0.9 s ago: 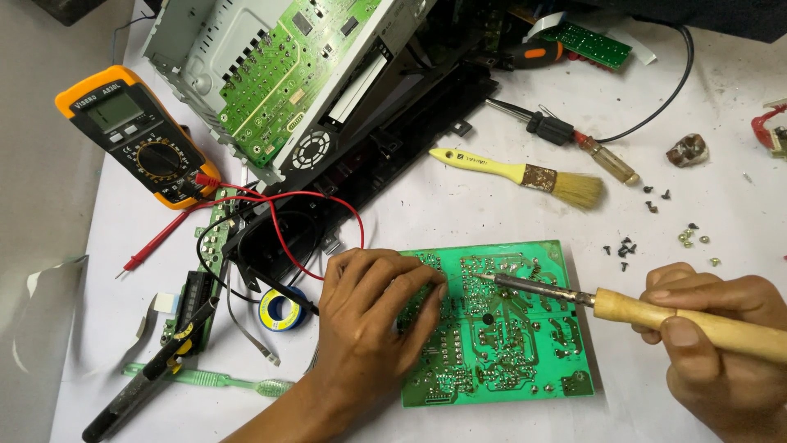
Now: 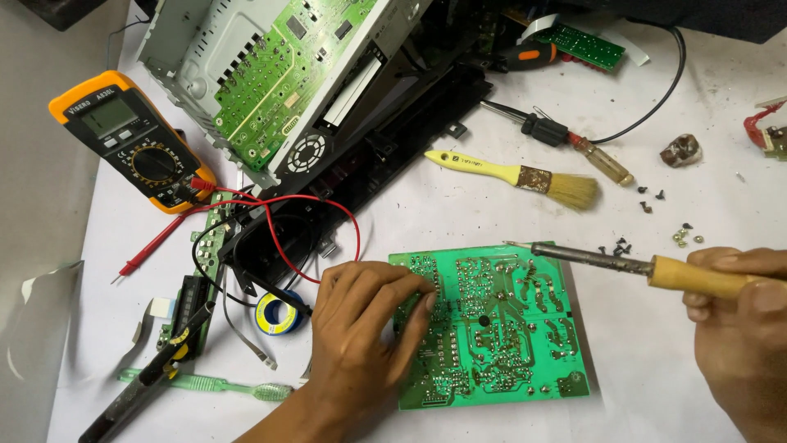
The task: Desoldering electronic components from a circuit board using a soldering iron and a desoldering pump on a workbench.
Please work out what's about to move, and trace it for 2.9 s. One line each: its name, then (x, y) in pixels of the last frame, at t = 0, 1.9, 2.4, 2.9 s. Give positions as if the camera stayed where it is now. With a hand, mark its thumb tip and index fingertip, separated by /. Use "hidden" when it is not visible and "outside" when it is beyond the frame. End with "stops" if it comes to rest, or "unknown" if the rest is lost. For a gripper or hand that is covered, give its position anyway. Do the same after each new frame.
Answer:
soldering iron with wooden handle: (682, 276) outside outside outside
left hand: (431, 292)/(426, 286) (436, 361)/(433, 356) (473, 408)/(450, 415) (470, 410)/(451, 416)
right hand: (739, 271)/(721, 265) outside unknown

